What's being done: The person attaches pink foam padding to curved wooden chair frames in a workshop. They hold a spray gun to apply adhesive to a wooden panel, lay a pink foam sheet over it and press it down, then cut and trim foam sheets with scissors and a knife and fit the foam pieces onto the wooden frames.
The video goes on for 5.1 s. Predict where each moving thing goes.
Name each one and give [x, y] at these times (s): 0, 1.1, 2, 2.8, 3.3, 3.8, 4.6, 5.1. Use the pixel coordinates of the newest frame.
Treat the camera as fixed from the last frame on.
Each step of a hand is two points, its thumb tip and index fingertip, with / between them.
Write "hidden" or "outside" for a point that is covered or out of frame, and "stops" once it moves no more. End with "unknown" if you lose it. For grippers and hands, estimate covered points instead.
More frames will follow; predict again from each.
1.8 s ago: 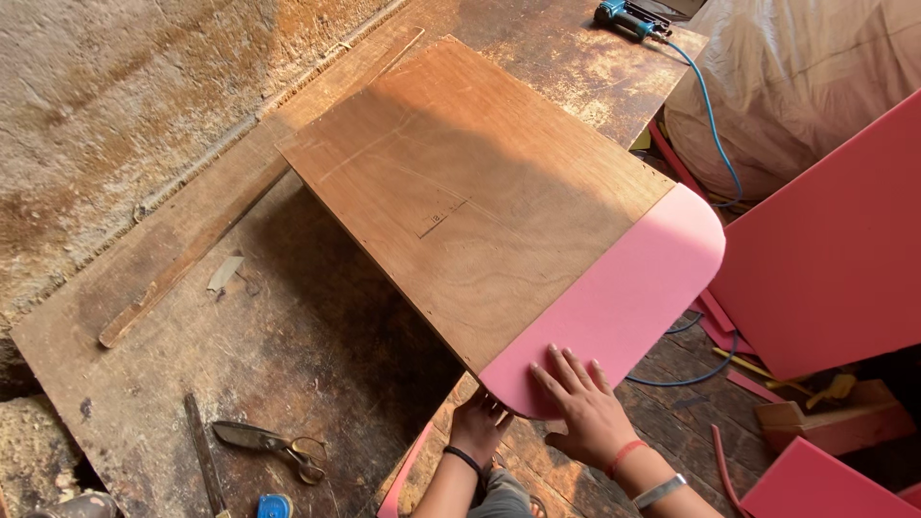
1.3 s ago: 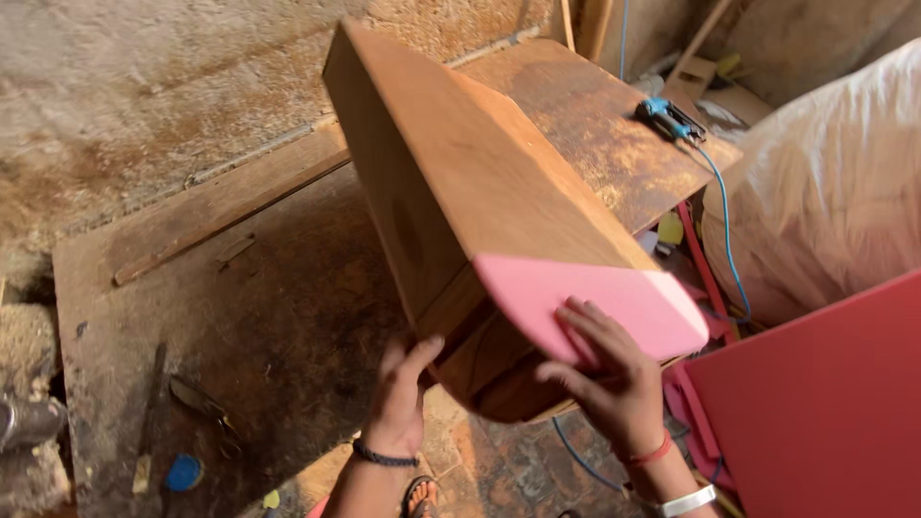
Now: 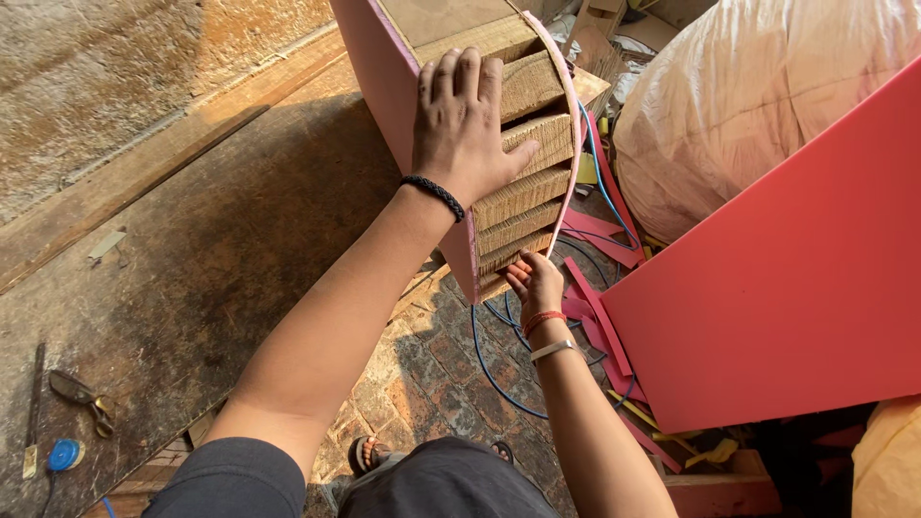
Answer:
wooden chair frame with pink foam on both sides: [468, 129] [546, 267] outside outside outside outside outside outside
left hand: [529, 141]/[485, 55] outside outside outside outside outside outside outside
right hand: [528, 251]/[526, 254] outside/[601, 510] outside outside outside outside outside outside

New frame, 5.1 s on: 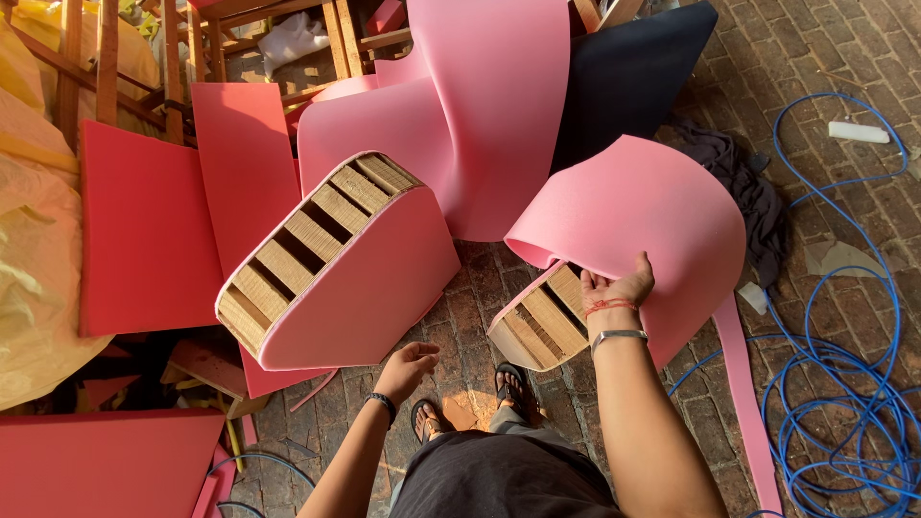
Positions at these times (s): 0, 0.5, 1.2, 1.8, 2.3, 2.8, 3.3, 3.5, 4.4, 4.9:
wooden chair frame with one bare plywood face: [547, 317] [547, 317] [547, 317] [547, 317] [547, 317] [606, 254] [573, 263] [530, 299] [225, 513] outside
curled pink foam sheet: [640, 230] [575, 88] [283, 241] [298, 250] [298, 250] [298, 250] [298, 250] [298, 250] hidden hidden
left hand: [437, 355]/[439, 347] [408, 335]/[411, 326] [301, 349]/[273, 344] [342, 342]/[305, 312] [438, 318]/[462, 319] [462, 350]/[470, 348] [402, 500]/[408, 486] outside outside unknown
right hand: [646, 253]/[622, 252] [576, 61]/[559, 40] [316, 253]/[334, 257] [500, 316]/[496, 324] [605, 352]/[602, 349] [559, 303]/[570, 265] [526, 288]/[541, 283] [482, 307]/[488, 293] unknown

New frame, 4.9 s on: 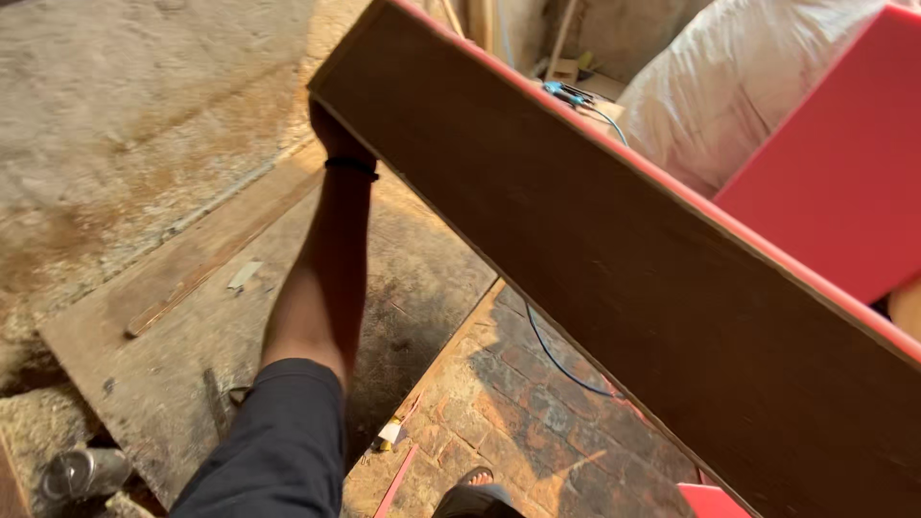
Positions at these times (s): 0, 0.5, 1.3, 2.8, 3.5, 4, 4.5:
wooden chair frame with one bare plywood face: [619, 259] [457, 203] [493, 172] [444, 213] stops
metal spray gun: [86, 473] [86, 473] [86, 473] [86, 473] [86, 473] [80, 468] outside
left hand: [309, 75]/[343, 48] [79, 111]/[108, 80] [443, 276]/[411, 284] [415, 427]/[409, 433] outside outside outside
right hand: [892, 424]/[871, 405] [726, 218]/[711, 215] [614, 105]/[600, 112] [497, 254]/[486, 254] [293, 448]/[283, 443] [123, 487]/[105, 441] outside

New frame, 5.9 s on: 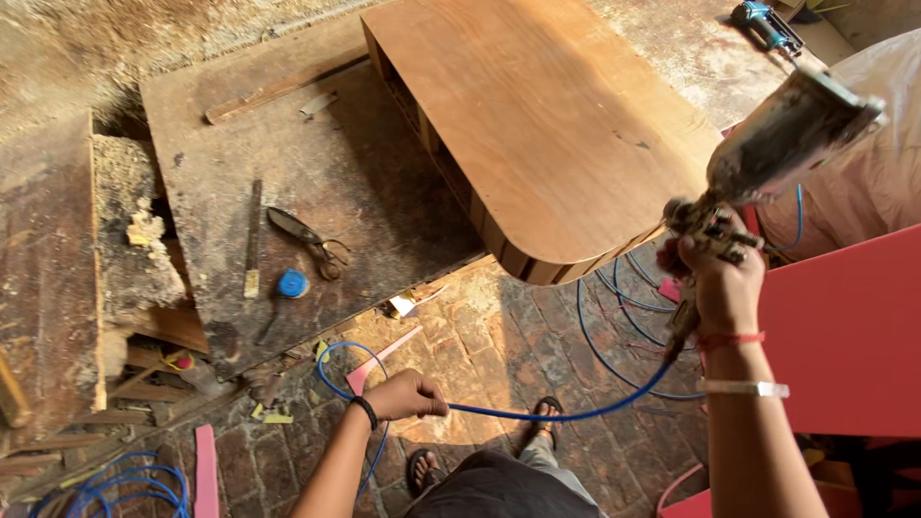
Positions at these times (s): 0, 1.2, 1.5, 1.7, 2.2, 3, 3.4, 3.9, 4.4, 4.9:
metal spray gun: [755, 180] [584, 166] [556, 169] [554, 171] [557, 160] [587, 149] [595, 160] [571, 171] [712, 102] [829, 65]
blue spray gun air hose: [482, 411] [467, 338] [454, 341] [445, 338] [433, 308] [434, 283] [453, 310] [465, 332] [565, 291] [627, 264]
left hand: [449, 411]/[446, 413] [448, 336]/[432, 332] [440, 339]/[423, 335] [432, 336]/[415, 332] [421, 304]/[404, 302] [416, 281]/[399, 280] [437, 302]/[423, 301] [452, 331]/[433, 327] [546, 297]/[523, 296] [610, 270]/[589, 271]
right hand: [680, 241]/[687, 209] [570, 237]/[568, 220] [553, 238]/[551, 215] [550, 239]/[548, 217] [561, 224]/[558, 214] [590, 207]/[588, 200] [595, 226]/[593, 214] [566, 235]/[565, 225] [675, 174]/[672, 159] [761, 138]/[759, 125]

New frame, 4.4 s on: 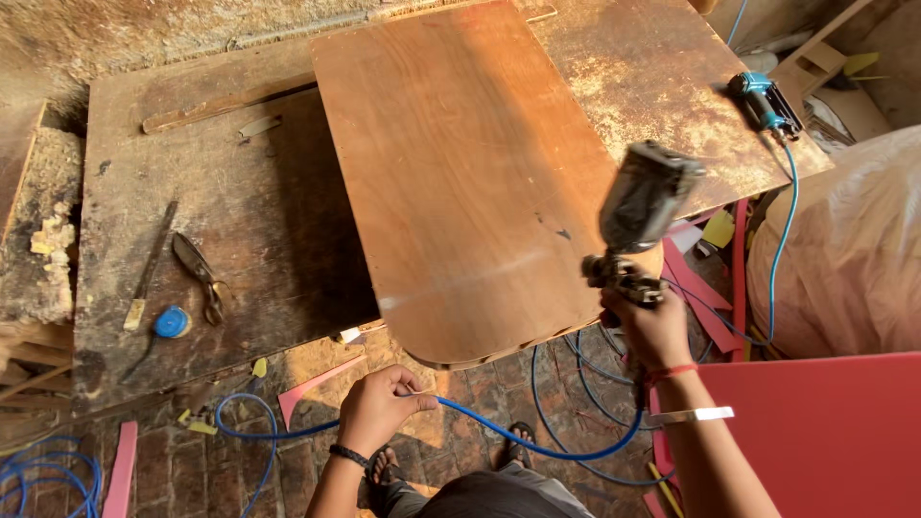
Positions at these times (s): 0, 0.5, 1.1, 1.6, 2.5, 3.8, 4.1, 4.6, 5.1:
metal spray gun: [639, 230] [776, 213] [696, 282] [492, 271] [729, 181] [611, 145] [531, 146] [459, 195] [611, 226]
blue spray gun air hose: [453, 406] [559, 383] [537, 417] [405, 456] [554, 360] [611, 325] [542, 357] [466, 416] [598, 390]
left hand: [436, 404]/[415, 395] [513, 388]/[491, 382] [501, 412]/[478, 399] [391, 448]/[367, 439] [512, 379]/[490, 375] [572, 348]/[543, 348] [506, 377]/[478, 383] [452, 423]/[423, 426] [567, 398]/[537, 387]
right hand: [606, 292]/[609, 270] [717, 266]/[718, 250] [663, 346]/[657, 322] [496, 347]/[487, 318] [688, 251]/[684, 224] [625, 210]/[605, 195] [548, 214]/[526, 196] [489, 266]/[468, 244] [637, 289]/[619, 276]

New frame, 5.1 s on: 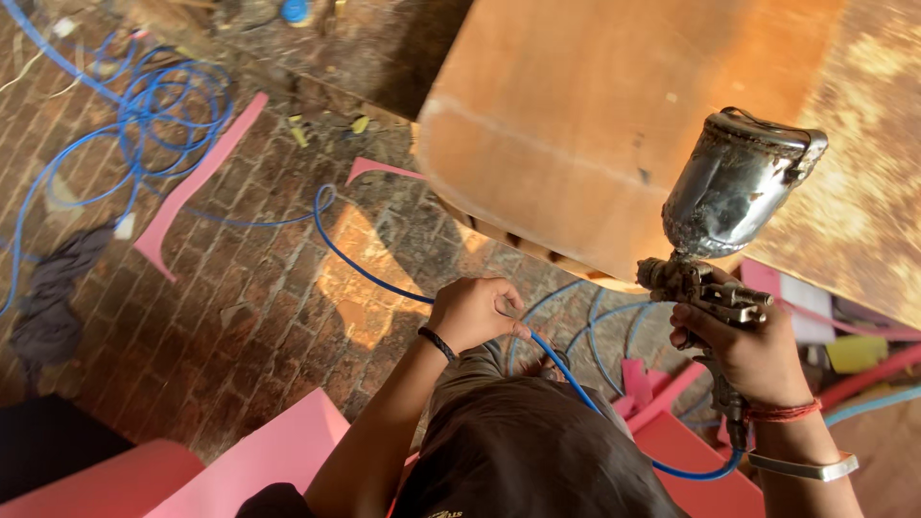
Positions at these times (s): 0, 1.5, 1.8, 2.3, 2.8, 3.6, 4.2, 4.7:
metal spray gun: [724, 223] [798, 249] [665, 127] outside outside outside outside hidden
blue spray gun air hose: [540, 342] [422, 338] [316, 273] [192, 157] outside outside stops
left hand: [527, 336]/[513, 307] [473, 325]/[465, 296] [396, 278]/[385, 255] [238, 194]/[225, 190] [188, 68]/[185, 59] [172, 20]/[192, 14] [195, 142]/[237, 138] [76, 379]/[112, 392]
right hand: [682, 306]/[680, 281] [694, 317]/[705, 290] [589, 212]/[599, 187] outside outside outside [305, 274]/[321, 274] outside

